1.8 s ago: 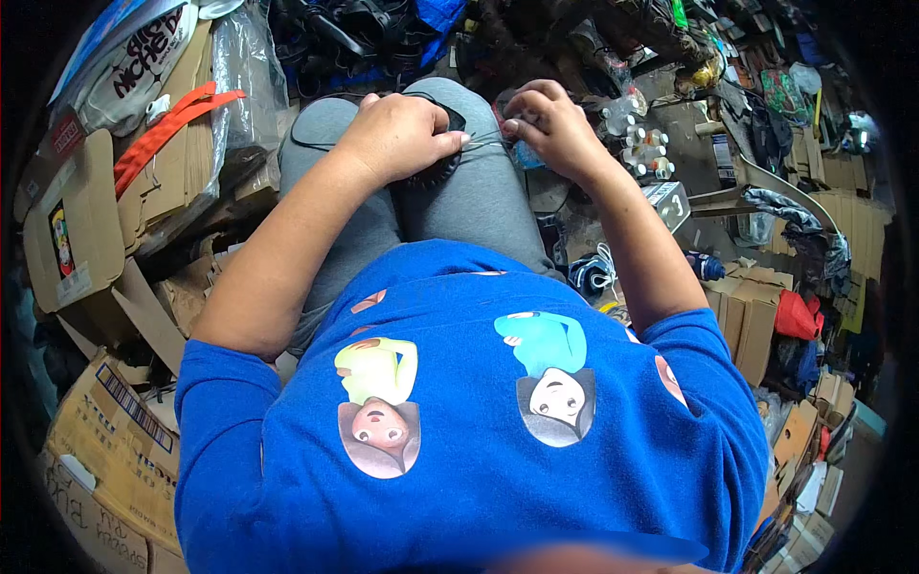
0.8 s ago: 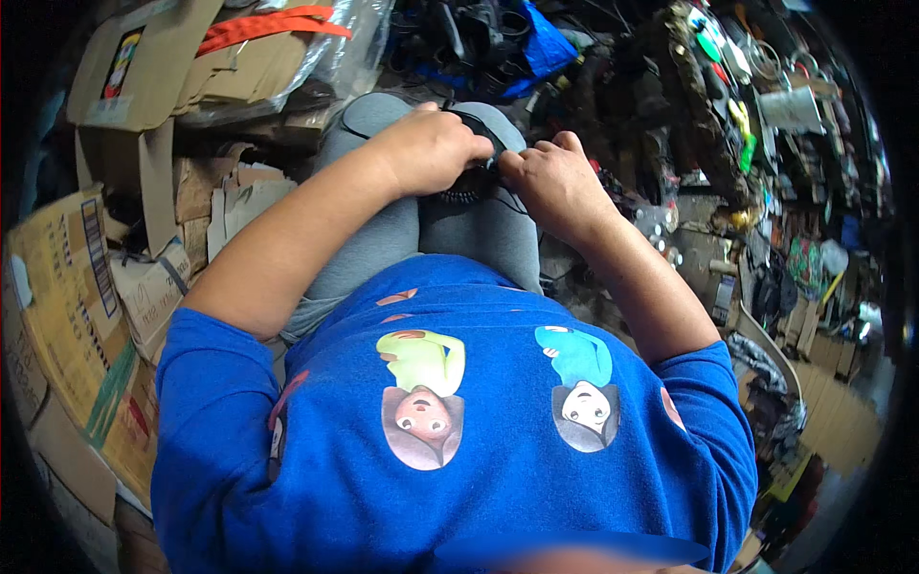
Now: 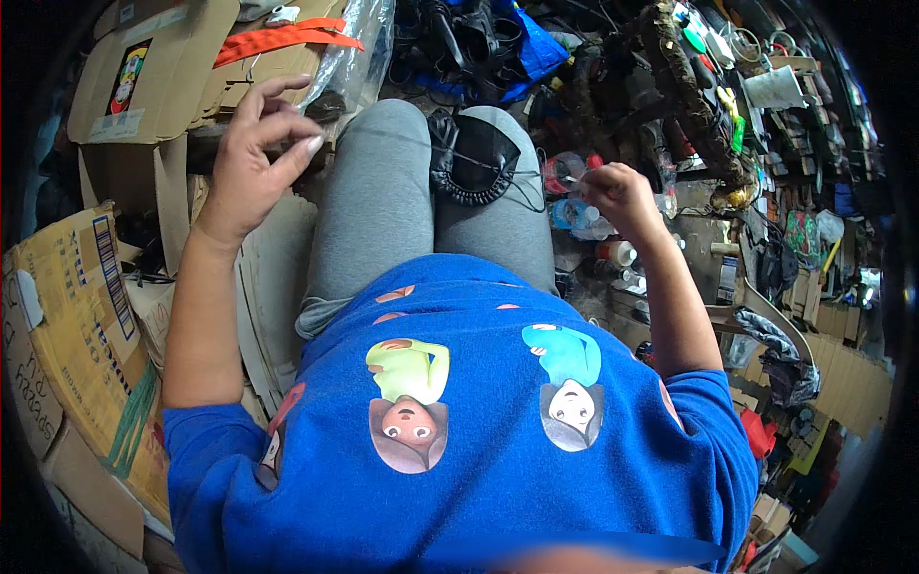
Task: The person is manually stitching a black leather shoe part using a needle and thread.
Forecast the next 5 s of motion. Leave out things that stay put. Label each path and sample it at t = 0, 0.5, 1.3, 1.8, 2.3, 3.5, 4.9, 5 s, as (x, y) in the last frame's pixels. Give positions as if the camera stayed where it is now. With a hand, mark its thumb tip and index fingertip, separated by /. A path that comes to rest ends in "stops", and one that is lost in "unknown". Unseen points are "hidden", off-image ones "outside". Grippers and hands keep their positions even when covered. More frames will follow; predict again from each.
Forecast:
black leather shoe part: (472, 155) (472, 155) (472, 155) (478, 179) (476, 180) (481, 174) (477, 155) (477, 155)
black thread: (503, 171) (519, 158) (465, 166) (524, 178) (524, 178) (524, 178) (471, 151) (387, 126)
left hand: (310, 146)/(313, 135) (426, 172)/(437, 200) (378, 152)/(395, 118) (496, 171)/(497, 161) (486, 175)/(501, 172) (485, 161)/(495, 131) (343, 134)/(358, 94) (304, 143)/(316, 106)
right hand: (585, 189)/(589, 185) (580, 131)/(554, 142) (613, 224)/(604, 208) (536, 173)/(527, 163) (521, 196)/(516, 182) (513, 164)/(513, 162) (615, 207)/(617, 185) (624, 189)/(630, 162)

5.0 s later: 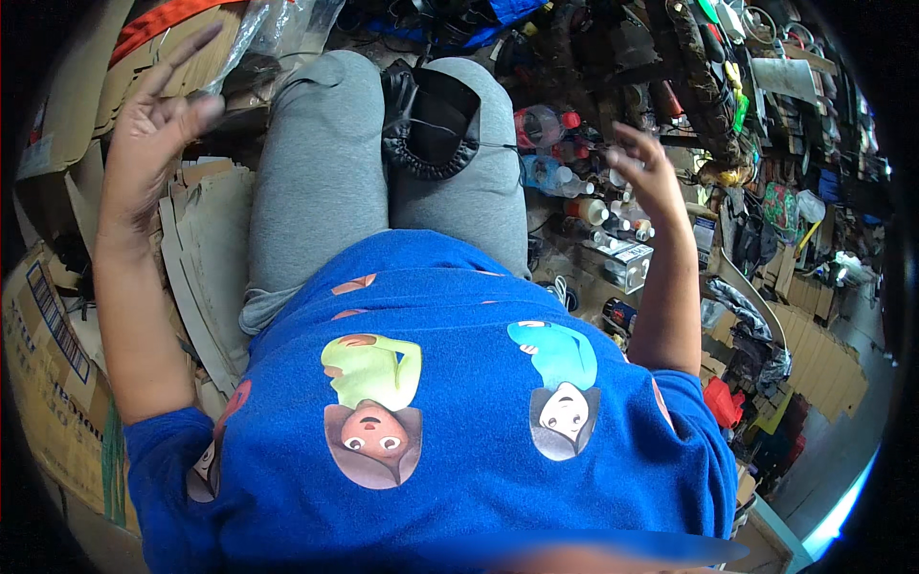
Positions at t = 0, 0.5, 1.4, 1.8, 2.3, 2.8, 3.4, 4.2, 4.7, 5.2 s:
black leather shoe part: (431, 123) (434, 112) (438, 154) (434, 149) (432, 145) (432, 145) (431, 143) (431, 146) (430, 146) (440, 145)
black thread: (485, 145) (485, 145) (485, 145) (493, 157) (485, 162) (478, 163) (356, 155) (357, 158) (322, 85) (355, 157)
metal sewing needle: hidden hidden (481, 135) (538, 145) (476, 152) (471, 151) (467, 145) (460, 144) (466, 139) (477, 139)
left hand: (216, 131)/(230, 80) (403, 166)/(411, 158) (457, 130)/(468, 114) (462, 135)/(455, 122) (451, 130)/(472, 129) (447, 128)/(472, 128) (447, 126)/(468, 127) (449, 125)/(459, 122) (453, 123)/(460, 117) (448, 136)/(470, 126)
right hand: (603, 155)/(611, 125) (454, 150)/(476, 141) (474, 165)/(486, 163) (544, 179)/(553, 191) (508, 172)/(492, 150) (496, 183)/(484, 153) (493, 176)/(480, 154) (490, 176)/(484, 164) (496, 156)/(479, 140) (500, 155)/(484, 143)

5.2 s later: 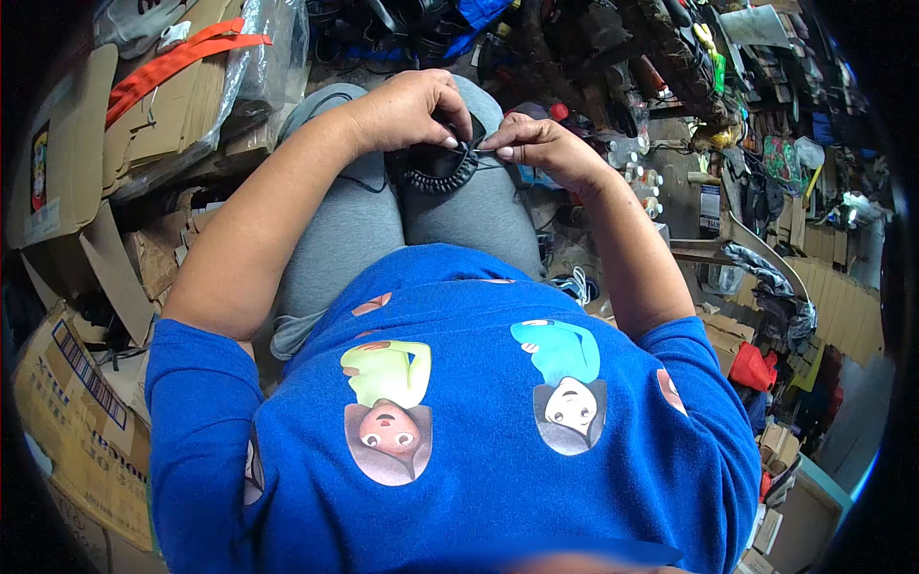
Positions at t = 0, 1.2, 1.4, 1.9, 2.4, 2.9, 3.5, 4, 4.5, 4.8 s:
black leather shoe part: (438, 158) (434, 146) (431, 144) (433, 142) (432, 148) (434, 145) (432, 139) (431, 144) stops
black thread: (359, 181) (444, 154) (439, 152) (443, 151) (444, 147) (445, 144) (436, 149) (440, 138) stops
metal sewing needle: (472, 146) (460, 155) (457, 154) (458, 153) (454, 152) (455, 151) (449, 154) (453, 140) (455, 147) (452, 149)
left hand: (444, 148)/(463, 135) (403, 159)/(419, 152) (398, 151)/(421, 143) (402, 156)/(424, 147) (406, 143)/(429, 143) (403, 146)/(430, 142) (413, 163)/(426, 152) (414, 142)/(423, 135) (396, 144)/(417, 138) (405, 137)/(422, 137)
right hand: (498, 158)/(480, 149) (490, 173)/(468, 158) (486, 156)/(466, 151) (486, 161)/(465, 152) (483, 162)/(460, 150) (483, 167)/(461, 150) (479, 169)/(459, 154) (474, 146)/(457, 136) (482, 159)/(463, 145) (475, 162)/(456, 148)

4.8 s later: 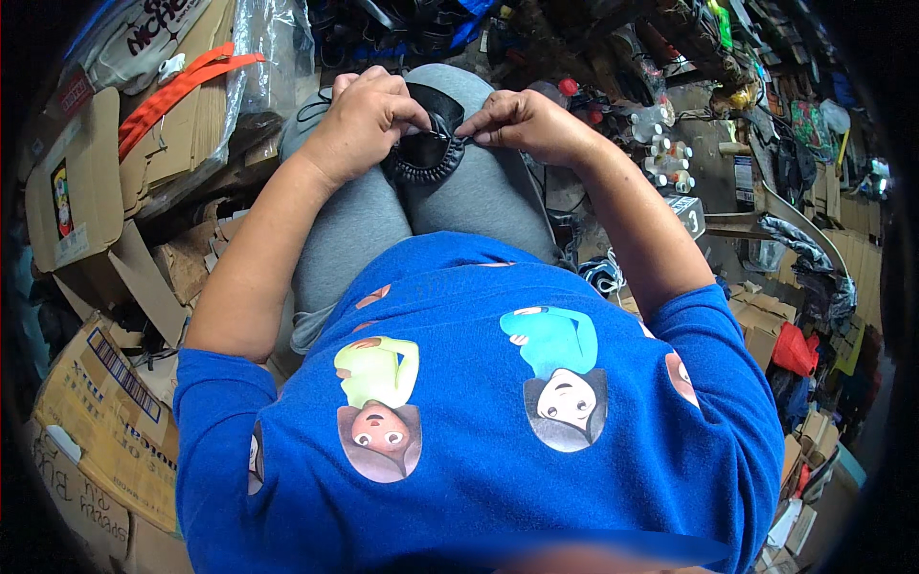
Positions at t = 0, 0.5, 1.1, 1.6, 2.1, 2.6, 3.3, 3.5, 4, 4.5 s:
black leather shoe part: (429, 136) (432, 129) (433, 129) (435, 125) (440, 133) (434, 127) (440, 116) (442, 112) (450, 110) (426, 131)
black thread: (441, 129) (440, 132) (440, 137) (445, 131) (450, 134) (469, 138) (506, 161) (500, 157) (504, 146) (442, 129)
metal sewing needle: (454, 135) (456, 134) (454, 139) (457, 130) (467, 134) (478, 137) hidden hidden hidden hidden
left hand: (404, 129)/(421, 127) (405, 141)/(416, 133) (412, 155)/(419, 144) (423, 144)/(422, 128) (424, 146)/(427, 135) (406, 145)/(408, 136) (454, 138)/(426, 142) (467, 144)/(429, 145) (470, 139)/(436, 141) (404, 145)/(413, 139)
right hand: (478, 146)/(457, 134) (481, 144)/(463, 130) (476, 152)/(463, 137) (466, 139)/(457, 129) (458, 149)/(462, 137) (487, 146)/(496, 137) (547, 186)/(542, 195) (531, 163)/(527, 144) (540, 108)/(544, 107) (487, 136)/(469, 131)

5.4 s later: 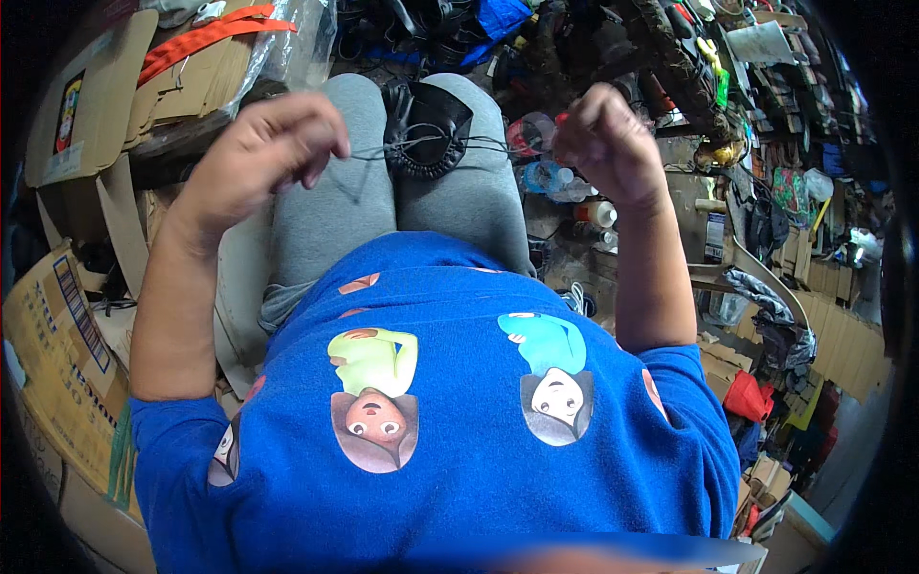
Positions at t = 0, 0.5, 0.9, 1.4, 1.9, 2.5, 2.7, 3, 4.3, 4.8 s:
black leather shoe part: (427, 131) (427, 131) (430, 147) (428, 148) (430, 152) (424, 157) (422, 146) (422, 148) (421, 126) (430, 156)
black thread: (428, 141) (449, 141) (483, 147) (322, 85) (324, 84) (324, 84) (413, 155) (501, 180) (492, 154) (492, 154)
metal sewing needle: hidden hidden (497, 138) (465, 141) (465, 148) hidden hidden hidden hidden hidden
right hand: (608, 114)/(586, 127) (636, 215)/(640, 208) (505, 147)/(496, 131) (482, 151)/(477, 139) (477, 163)/(471, 147) (488, 154)/(472, 152) (478, 149)/(464, 143) (460, 150)/(461, 144) (604, 151)/(609, 139) (483, 166)/(494, 163)

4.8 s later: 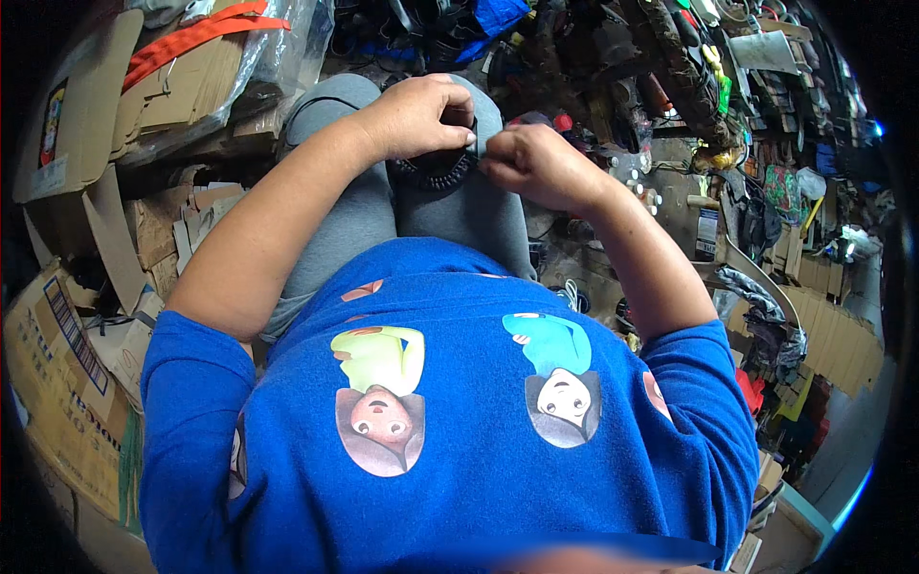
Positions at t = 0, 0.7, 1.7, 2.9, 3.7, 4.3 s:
black leather shoe part: (432, 162) (429, 152) (435, 155) (432, 151) (438, 136) (435, 134)
black thread: (319, 103) (492, 170) (495, 174) (454, 145) (438, 135) (438, 133)
metal sewing needle: hidden (480, 152) (471, 142) (464, 145) stops
left hand: (465, 138)/(460, 122) (452, 132)/(464, 129) (448, 142)/(469, 132) (429, 118)/(455, 104) (413, 157)/(425, 146) (407, 145)/(419, 138)
right hand: (487, 173)/(497, 169) (505, 166)/(492, 150) (512, 151)/(483, 141) (480, 152)/(468, 139) (493, 177)/(468, 155) (496, 167)/(472, 152)

